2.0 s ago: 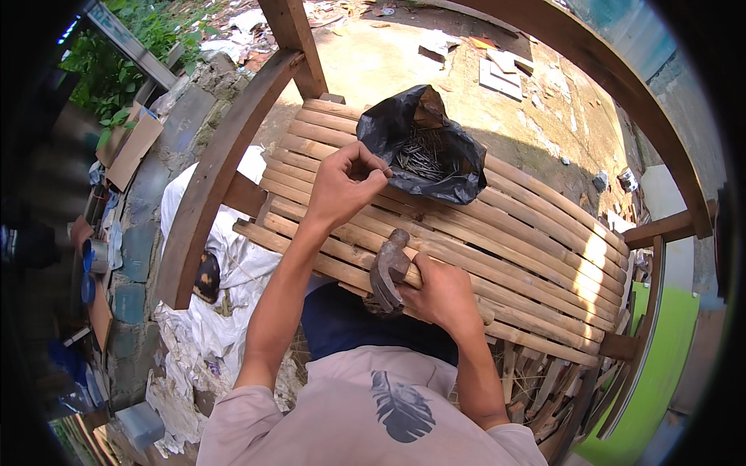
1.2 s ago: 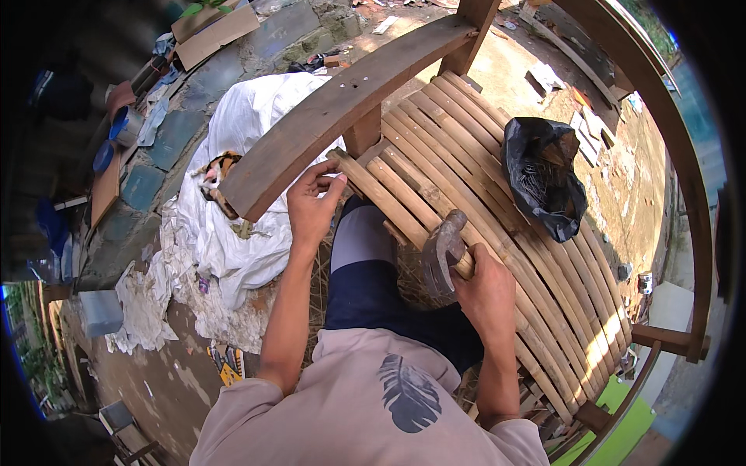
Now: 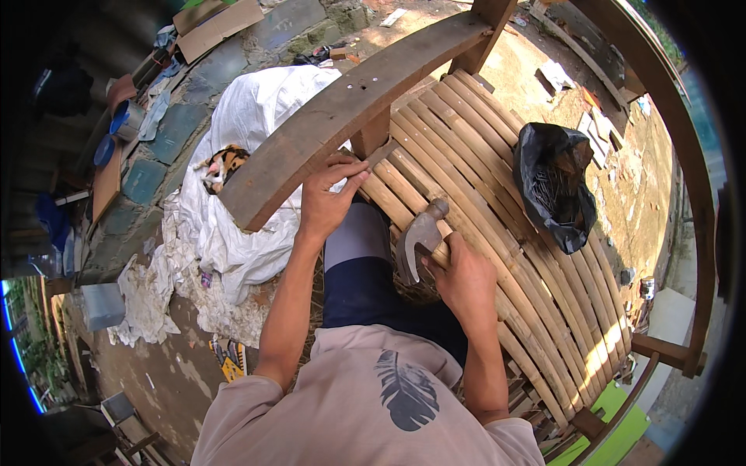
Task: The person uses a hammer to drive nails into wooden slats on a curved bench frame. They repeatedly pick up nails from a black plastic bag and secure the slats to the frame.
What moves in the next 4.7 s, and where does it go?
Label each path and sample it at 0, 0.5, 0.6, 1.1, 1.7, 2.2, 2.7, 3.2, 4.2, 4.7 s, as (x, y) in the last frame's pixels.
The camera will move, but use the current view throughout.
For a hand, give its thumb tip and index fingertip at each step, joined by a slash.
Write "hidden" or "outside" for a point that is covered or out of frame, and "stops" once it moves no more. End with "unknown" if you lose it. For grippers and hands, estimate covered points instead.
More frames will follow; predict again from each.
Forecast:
claw hammer with wooden handle: (436, 245) (435, 245) (435, 245) (434, 245) (435, 249) (442, 259) (435, 253) (426, 245) stops
left hand: (366, 177)/(367, 165) (364, 182)/(369, 170) (364, 181)/(368, 171) (365, 179)/(370, 169) (370, 178)/(369, 166) (416, 185)/(419, 173) (365, 172)/(362, 160) (352, 172)/(349, 164) (364, 182)/(360, 175) (365, 179)/(358, 167)
right hand: (427, 261)/(451, 254) (427, 260)/(450, 254) (428, 260)/(451, 253) (426, 261)/(449, 249) (432, 262)/(447, 252) (441, 274)/(454, 262) (439, 268)/(448, 257) (427, 256)/(439, 248) (428, 260)/(440, 249) (425, 252)/(443, 244)

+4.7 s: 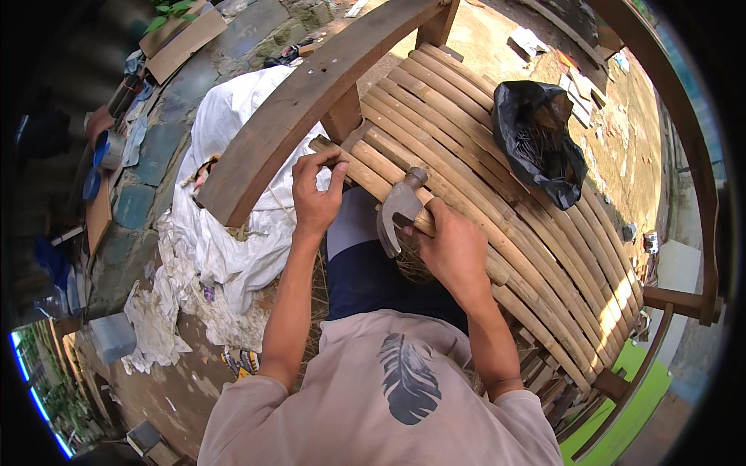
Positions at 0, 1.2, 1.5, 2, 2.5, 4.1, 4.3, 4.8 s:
claw hammer with wooden handle: (421, 219) (391, 161) (393, 163) (397, 175) (382, 172) (396, 191) (382, 177) (377, 172)
left hand: (344, 165)/(336, 154) (352, 164)/(335, 149) (351, 165)/(339, 148) (339, 141)/(318, 130) (335, 138)/(335, 141) stops
right hand: (415, 229)/(432, 217) (370, 171)/(383, 161) (374, 172)/(387, 157) (379, 180)/(391, 165) (376, 183)/(380, 163) (370, 197)/(378, 172) (370, 190)/(375, 164) (373, 187)/(382, 160)

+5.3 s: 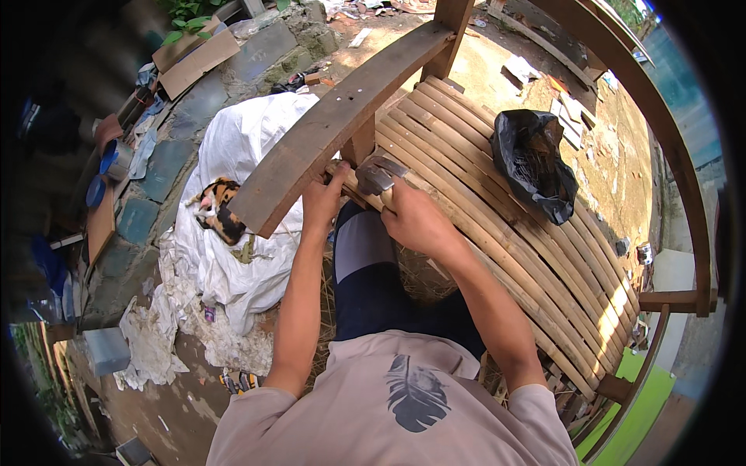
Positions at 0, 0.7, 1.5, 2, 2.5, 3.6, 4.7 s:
claw hammer with wooden handle: (389, 196) (484, 231) (510, 282) (511, 278) (504, 277) (569, 287) (556, 295)
left hand: (342, 165)/(341, 165) (392, 199)/(376, 177) (448, 206)/(446, 159) (479, 223)/(475, 180) (488, 241)/(501, 207) (528, 250)/(534, 219) (503, 241)/(507, 222)
right hand: (388, 206)/(393, 187) (469, 235)/(472, 215) (504, 289)/(525, 253) (511, 286)/(524, 264) (505, 286)/(519, 264) (563, 289)/(582, 272) (549, 299)/(572, 277)

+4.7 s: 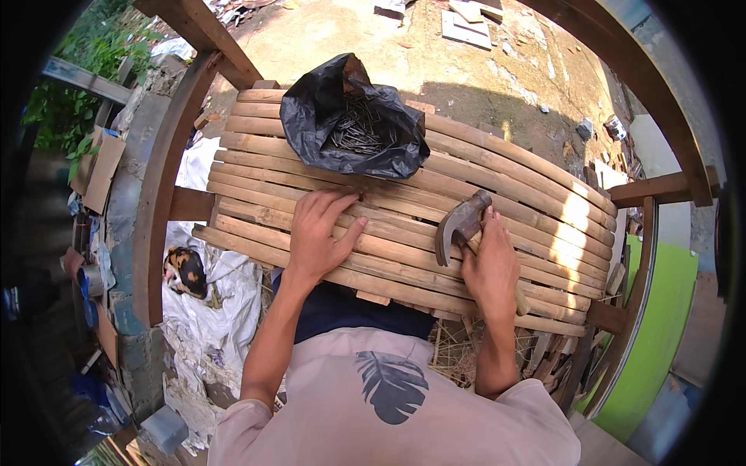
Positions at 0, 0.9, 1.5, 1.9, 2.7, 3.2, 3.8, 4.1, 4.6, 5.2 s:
claw hammer with wooden handle: (476, 240) (483, 249) (483, 246) (483, 233) (427, 139) (385, 164) (367, 204) (380, 185) (363, 160) (356, 180)
black plastic bag of nails: (354, 122) (354, 122) (354, 122) (354, 122) (368, 117) (302, 167) (298, 176) (304, 169) (296, 160) (294, 167)
left hand: (364, 219)/(357, 199) (379, 228)/(365, 209) (374, 231)/(366, 211) (356, 155)/(349, 130) (337, 96)/(332, 97) (272, 165)/(257, 154) (302, 203)/(290, 172) (318, 193)/(309, 145) (301, 166)/(302, 141) (296, 185)/(304, 165)
right hand: (469, 247)/(490, 212) (478, 259)/(493, 220) (476, 255)/(495, 220) (465, 231)/(482, 216) (407, 136)/(419, 130) (361, 164)/(376, 150) (337, 200)/(346, 173) (351, 178)/(361, 155) (333, 163)/(340, 142) (332, 188)/(333, 155)

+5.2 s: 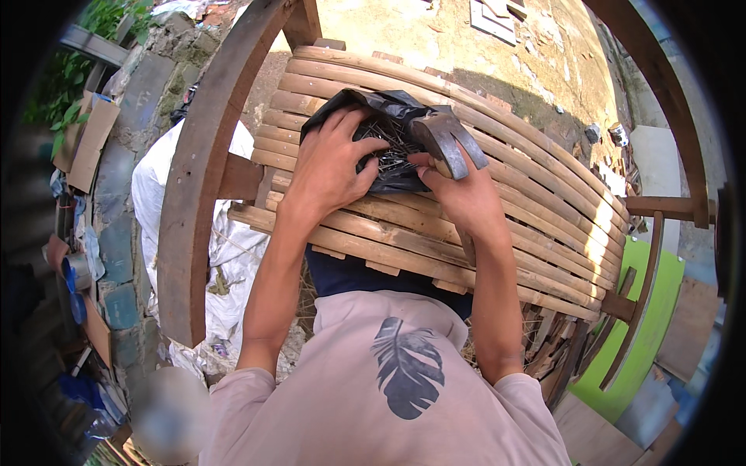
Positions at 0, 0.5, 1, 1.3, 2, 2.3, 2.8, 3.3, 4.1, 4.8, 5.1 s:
claw hammer with wooden handle: (449, 165) (433, 136) (443, 153) (451, 154) (441, 149) (434, 147) (479, 198) (531, 221) (534, 127) (525, 128) (525, 129)
small steel nail: hidden hidden hidden hidden hidden hidden (440, 180) (496, 206) (494, 95) (492, 103) (489, 102)
left hand: (371, 161)/(383, 140) (362, 149)/(368, 108) (369, 161)/(364, 143) (378, 153)/(374, 124) (379, 143)/(374, 135) (379, 139)/(372, 134) (435, 176)/(431, 173) (493, 205)/(490, 200) (494, 96)/(487, 88) (493, 105)/(487, 99) (490, 103)/(485, 99)
right hand: (422, 171)/(421, 134) (412, 148)/(413, 119) (424, 159)/(423, 129) (428, 159)/(428, 129) (423, 159)/(424, 134) (419, 157)/(421, 136) (448, 185)/(454, 164) (504, 208)/(516, 198) (515, 113)/(515, 116) stops

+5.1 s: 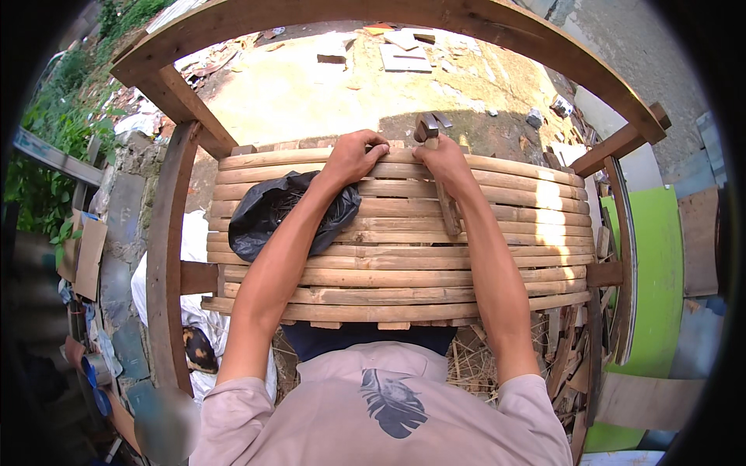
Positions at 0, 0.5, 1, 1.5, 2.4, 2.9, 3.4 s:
right hand: (416, 149)/(421, 146) (415, 148)/(420, 146) (415, 148)/(419, 146) (414, 147)/(420, 145) (411, 134)/(420, 150) (407, 129)/(414, 150) (402, 129)/(414, 147)

